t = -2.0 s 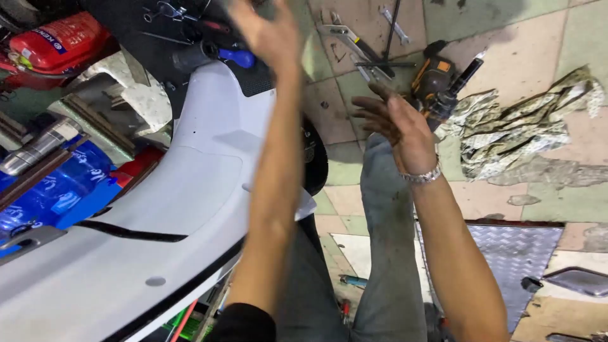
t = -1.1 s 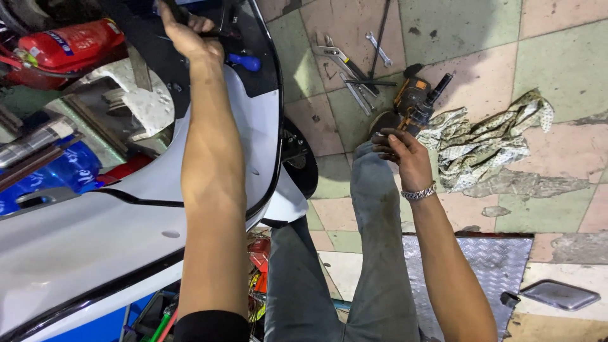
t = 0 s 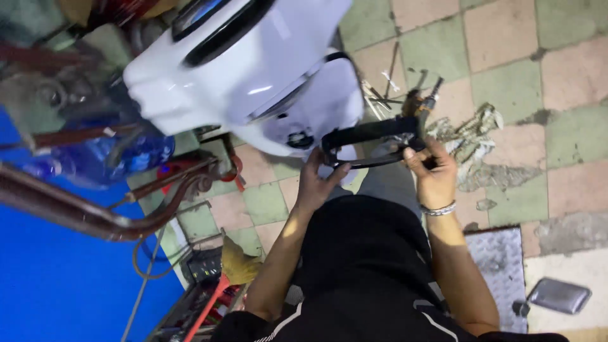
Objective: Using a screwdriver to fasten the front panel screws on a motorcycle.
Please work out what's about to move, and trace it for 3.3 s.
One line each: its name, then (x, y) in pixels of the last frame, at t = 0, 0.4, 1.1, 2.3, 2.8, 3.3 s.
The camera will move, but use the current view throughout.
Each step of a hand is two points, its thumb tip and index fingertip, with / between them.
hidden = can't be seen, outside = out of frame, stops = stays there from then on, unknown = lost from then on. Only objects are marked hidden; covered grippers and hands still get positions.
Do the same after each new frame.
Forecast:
curved glossy black trim strip: (372, 133) (325, 121) (310, 94) (281, 99) (253, 105) (213, 116)
left hand: (345, 170)/(331, 150) (288, 151)/(270, 137) (271, 125)/(254, 110) (275, 131)/(182, 46) (245, 134)/(162, 42) (224, 139)/(195, 135)
right hand: (408, 152)/(419, 140) (354, 117)/(355, 113) (339, 92)/(344, 74) (326, 88)/outside (284, 117)/outside (244, 165)/(259, 114)

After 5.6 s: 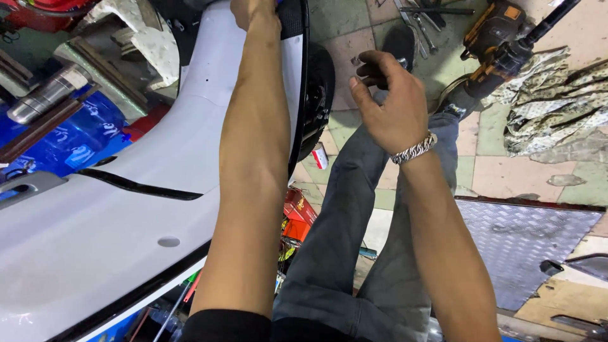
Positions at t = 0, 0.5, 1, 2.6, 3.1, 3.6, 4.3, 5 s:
long blue-handled screwdriver: hidden (367, 9) (409, 51) (396, 50) (417, 89) (458, 184) (479, 281) (384, 325)
small silver screw: hidden hidden hidden hidden hidden hidden (427, 246) (289, 277)
right hand: (352, 80)/(360, 58) (401, 21)/outside (411, 76)/(412, 73) (399, 77)/(400, 71) (418, 119)/(419, 110) (488, 253)/(487, 228) outside/(527, 340) outside

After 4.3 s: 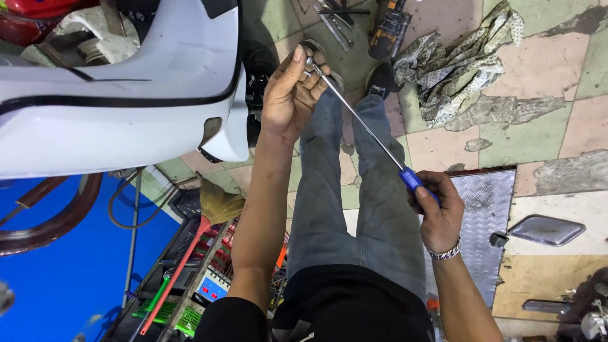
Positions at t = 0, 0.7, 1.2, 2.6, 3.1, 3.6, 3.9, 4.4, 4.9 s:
long blue-handled screwdriver: (377, 141) (311, 183) (129, 197) (74, 180) (76, 183) (75, 183) (79, 183) (62, 192) (57, 185)
small silver screw: (310, 62) (228, 137) outside hidden hidden hidden hidden hidden hidden
left hand: (300, 54)/(311, 56) (217, 137)/(222, 126) outside outside/(11, 217) outside/(27, 222) outside/(24, 222) outside/(20, 226) outside/(16, 228) outside/(12, 222)
right hand: (419, 188)/(419, 179) (361, 215)/(353, 208) (203, 202)/(204, 186) (142, 147)/(148, 131) (156, 143)/(186, 164) (160, 140)/(172, 129) (179, 136)/(201, 151) (158, 169)/(163, 152) (164, 165)/(159, 139)

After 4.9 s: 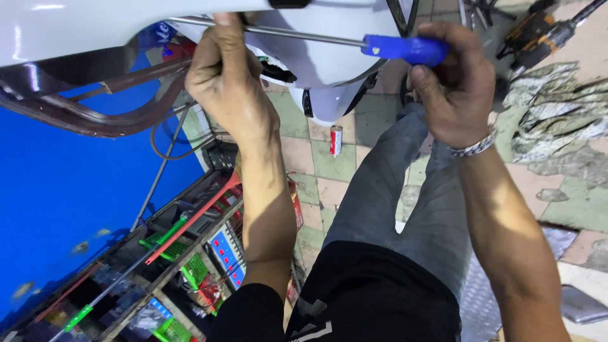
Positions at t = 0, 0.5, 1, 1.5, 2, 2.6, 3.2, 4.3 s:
long blue-handled screwdriver: (313, 37) (330, 17) (338, 21) (451, 126) (410, 179) (249, 165) (194, 144) (159, 66)
scooter handlebar with white cowl: (85, 21) (146, 3) (144, 1) (49, 25) outside stops
left hand: (227, 24)/(251, 61) outside outside (53, 89)/outside (275, 108)/(253, 81) (215, 72)/(237, 71) (173, 93)/(205, 89) outside
right hand: (413, 66)/(428, 31) (412, 34)/(410, 16) (417, 3)/(428, 32) (478, 203)/(449, 195) (418, 256)/(408, 237) (221, 214)/(228, 207) (169, 182)/(181, 180) (155, 125)/(172, 111)

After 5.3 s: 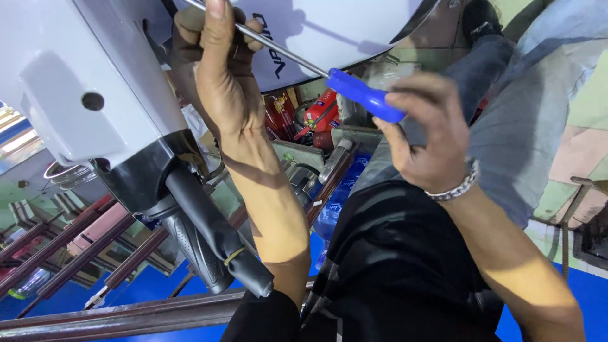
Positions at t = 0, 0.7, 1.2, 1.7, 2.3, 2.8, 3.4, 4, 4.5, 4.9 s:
long blue-handled screwdriver: (299, 61) (278, 73) (271, 79) (285, 75) (288, 81) (298, 99) (402, 129) (422, 110) (441, 91) (96, 217)
scooter handlebar with white cowl: (85, 66) (85, 66) (85, 66) (85, 66) (85, 66) (85, 66) (85, 66) (179, 85) (131, 65) (131, 65)
left hand: (221, 16)/(215, 21) (233, 42)/(245, 28) (249, 52)/(252, 60) (247, 43)/(245, 58) (236, 43)/(233, 49) (231, 57)/(241, 57) (235, 240)/(244, 216) (224, 217)/(227, 190) (280, 124)/(290, 122) (289, 146)/(294, 139)
right hand: (369, 120)/(393, 89) (367, 137)/(356, 107) (332, 156)/(350, 124) (355, 141)/(347, 111) (357, 104)/(334, 139) (327, 115)/(319, 127) (360, 177)/(361, 165) (372, 167)/(380, 157) (392, 137)/(400, 122) (202, 257)/(212, 209)

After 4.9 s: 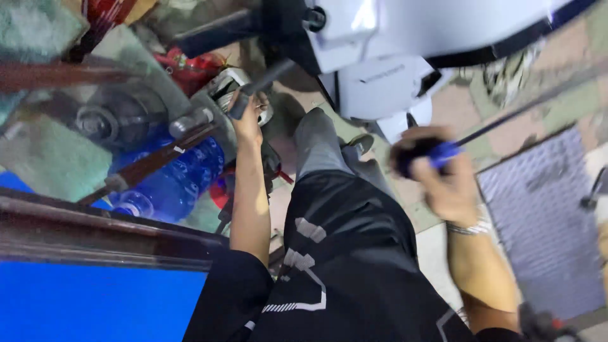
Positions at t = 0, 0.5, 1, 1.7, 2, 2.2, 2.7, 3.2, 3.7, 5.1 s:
long blue-handled screwdriver: (494, 123) outside outside outside outside outside (496, 161) (490, 100) (494, 85) (474, 88)
black ribbed front grille panel: hidden outside outside outside outside (263, 66) outside outside outside (561, 79)
left hand: (252, 88)/(257, 87) (274, 34)/(274, 38) (303, 7)/outside (293, 16)/(292, 16) (267, 72)/(288, 77) (289, 120)/(289, 114) (343, 219)/(352, 166) (447, 83)/(439, 65) (442, 61)/(419, 44) (436, 48)/(393, 29)
right hand: (413, 156)/(408, 133) outside outside outside outside outside (482, 151)/(469, 143) (452, 122)/(446, 119) (463, 97)/(456, 94) (462, 86)/(450, 88)

